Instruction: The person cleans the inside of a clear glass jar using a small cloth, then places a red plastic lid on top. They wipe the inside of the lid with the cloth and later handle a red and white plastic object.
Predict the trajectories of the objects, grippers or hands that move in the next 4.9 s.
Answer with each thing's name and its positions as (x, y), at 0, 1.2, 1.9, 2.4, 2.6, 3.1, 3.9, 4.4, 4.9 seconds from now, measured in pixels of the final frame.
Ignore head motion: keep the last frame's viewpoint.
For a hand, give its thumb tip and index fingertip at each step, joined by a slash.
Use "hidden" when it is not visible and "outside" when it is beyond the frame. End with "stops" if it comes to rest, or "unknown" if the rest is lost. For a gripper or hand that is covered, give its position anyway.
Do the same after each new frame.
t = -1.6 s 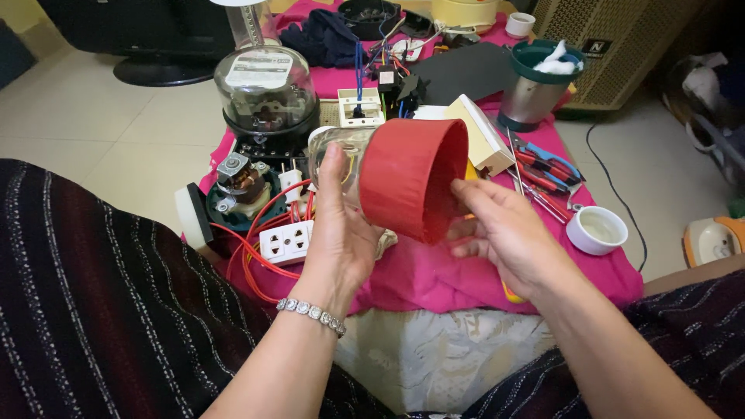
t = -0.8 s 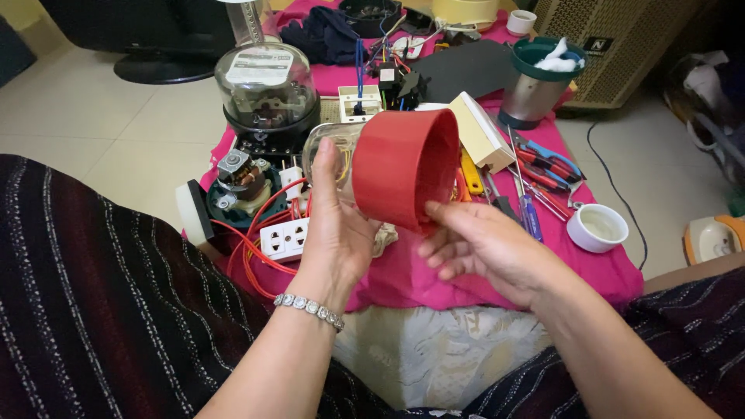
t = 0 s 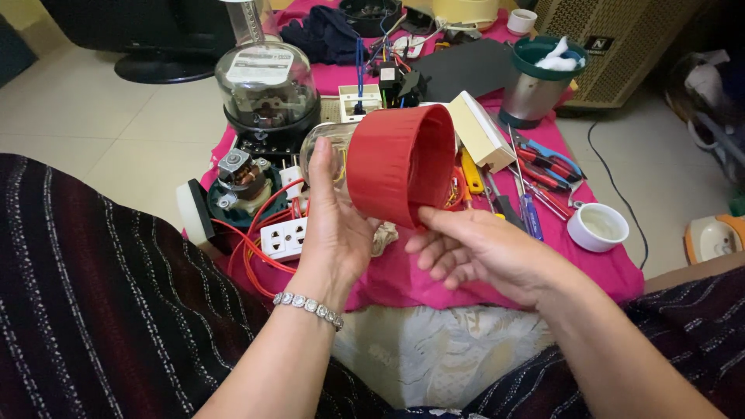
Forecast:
glass jar with red plastic base: (382, 164) (391, 170) (390, 169) (396, 178) (388, 175) (393, 176) (439, 202) (444, 199) (450, 194)
left hand: (320, 136)/(340, 142) (335, 140)/(346, 149) (338, 139)/(351, 151) (343, 136)/(358, 140) (331, 139)/(346, 146) (335, 136)/(353, 143) (383, 145)/(396, 160) (390, 150)/(392, 152) (406, 154)/(391, 134)
right hand: (418, 209)/(414, 246) (434, 201)/(426, 219) (434, 196)/(429, 224) (445, 186)/(439, 204) (432, 198)/(428, 220) (429, 192)/(428, 199) (494, 158)/(473, 153) (477, 164)/(465, 177) (474, 174)/(463, 181)

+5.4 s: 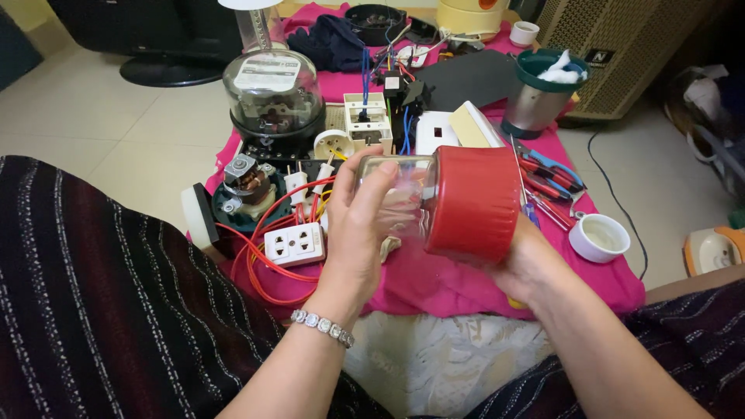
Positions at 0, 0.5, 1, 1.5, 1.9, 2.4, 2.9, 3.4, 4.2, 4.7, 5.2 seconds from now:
glass jar with red plastic base: (442, 203) (420, 193) (430, 199) (432, 201) (432, 200) (420, 195) (417, 192) (421, 195) (427, 200) stops
left hand: (395, 164)/(382, 147) (360, 160)/(366, 162) (377, 160)/(372, 152) (379, 160)/(375, 152) (378, 159)/(374, 153) (364, 158)/(359, 152) (363, 150)/(359, 145) (366, 152)/(363, 153) (376, 157)/(372, 155) stops
right hand: (468, 207)/(456, 209) (458, 211)/(447, 212) (460, 212)/(447, 214) (461, 216)/(450, 211) (463, 208)/(452, 210) (456, 215)/(450, 213) (459, 201)/(447, 204) (456, 208)/(448, 201) (461, 211)/(452, 209) (456, 215)/(447, 212) (454, 216)/(445, 213)

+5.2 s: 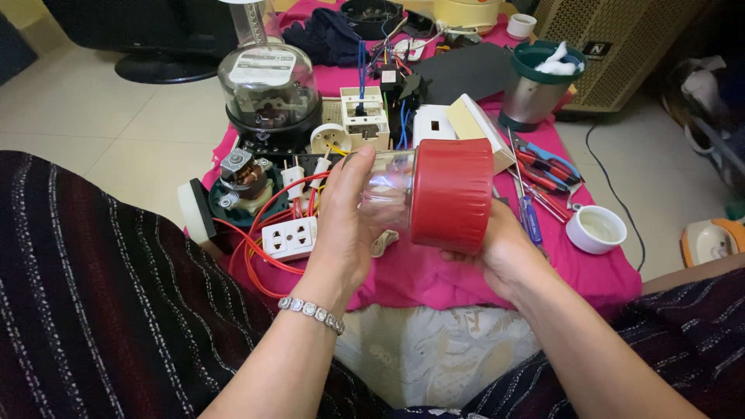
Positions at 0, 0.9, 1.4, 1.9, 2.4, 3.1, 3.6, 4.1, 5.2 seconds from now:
glass jar with red plastic base: (423, 193) (422, 194) (420, 193) (414, 188) (428, 172) (402, 166) (349, 163) (340, 148) (346, 153)
small crumpled white cloth: (383, 242) (383, 242) (383, 242) (383, 242) (383, 242) (383, 242) (383, 242) (383, 242) (407, 160)
left hand: (372, 145)/(368, 148) (370, 147)/(367, 150) (368, 145)/(366, 148) (361, 143)/(363, 149) (375, 137)/(354, 135) (329, 131)/(394, 146) (269, 145)/(332, 143) (266, 137)/(319, 133) (282, 147)/(337, 130)
right hand: (450, 205)/(441, 202) (452, 204)/(441, 204) (451, 205)/(439, 204) (453, 197)/(439, 197) (469, 187)/(450, 189) (429, 209)/(412, 198) (426, 213)/(416, 198) (491, 192)/(492, 196) (420, 185)/(420, 168)

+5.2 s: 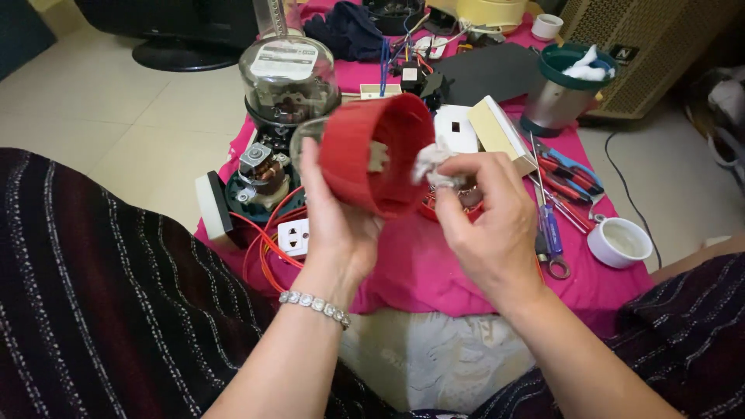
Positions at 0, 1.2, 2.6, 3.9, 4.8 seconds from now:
glass jar with red plastic base: (368, 154) (393, 165) (388, 166) (393, 164) (395, 167)
small crumpled white cloth: (435, 166) (393, 190) (405, 168) (429, 177) (407, 205)
left hand: (305, 145)/(359, 129) (326, 152)/(384, 142) (321, 158)/(377, 141) (326, 159)/(382, 143) (329, 156)/(390, 142)
right hand: (443, 191)/(445, 173) (400, 207)/(392, 199) (396, 203)/(395, 210) (384, 210)/(412, 226) (406, 217)/(406, 198)

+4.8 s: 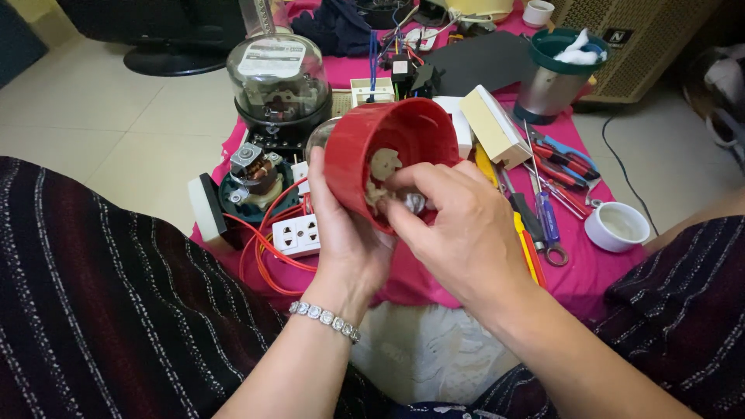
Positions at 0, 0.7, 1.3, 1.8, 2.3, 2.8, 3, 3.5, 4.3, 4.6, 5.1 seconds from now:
glass jar with red plastic base: (382, 161) (398, 170) (389, 168) (402, 170) (406, 175) (397, 168) (398, 163) (393, 156) (396, 162) (385, 161) (398, 163)
small crumpled white cloth: (393, 198) (408, 174) (401, 203) (439, 169) hidden hidden hidden hidden hidden hidden hidden
left hand: (313, 153)/(375, 135) (332, 156)/(394, 143) (323, 160)/(379, 146) (338, 155)/(398, 139) (347, 157)/(404, 152) (337, 155)/(391, 144) (347, 150)/(371, 133) (375, 132)/(328, 119) (342, 150)/(364, 136) (327, 148)/(381, 149) (354, 149)/(351, 125)
right hand: (393, 210)/(392, 190) (410, 181)/(410, 144) (396, 209)/(393, 200) (438, 161)/(438, 151) (430, 170)/(427, 149) (431, 173)/(439, 154) (435, 180)/(427, 170) (432, 178)/(417, 176) (429, 180)/(440, 143) (413, 197)/(413, 163) (438, 174)/(433, 146)

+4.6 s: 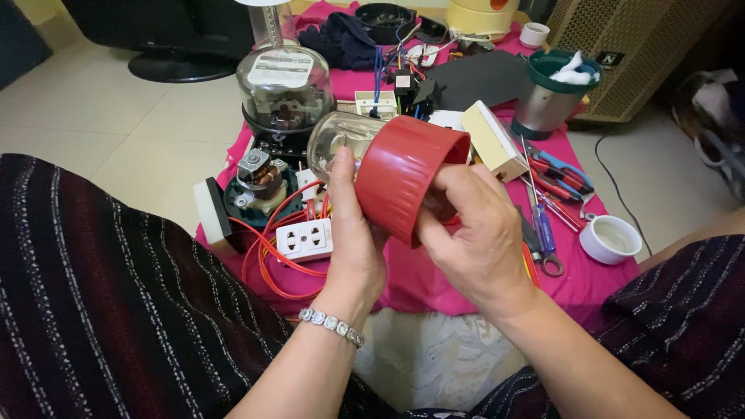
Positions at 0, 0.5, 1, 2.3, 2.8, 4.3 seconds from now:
glass jar with red plastic base: (390, 172) (403, 175) (416, 174) (380, 167) (411, 182) (404, 164)
small crumpled white cloth: hidden hidden hidden (518, 146) (498, 163) (448, 216)
left hand: (335, 158)/(386, 161) (362, 160)/(358, 136) (414, 160)/(344, 113) (310, 158)/(372, 138) (360, 157)/(406, 157) (368, 139)/(349, 129)
right hand: (417, 208)/(419, 176) (441, 187)/(436, 159) (448, 179)/(448, 198) (529, 155)/(515, 120) (490, 172)/(486, 148) (444, 195)/(440, 215)

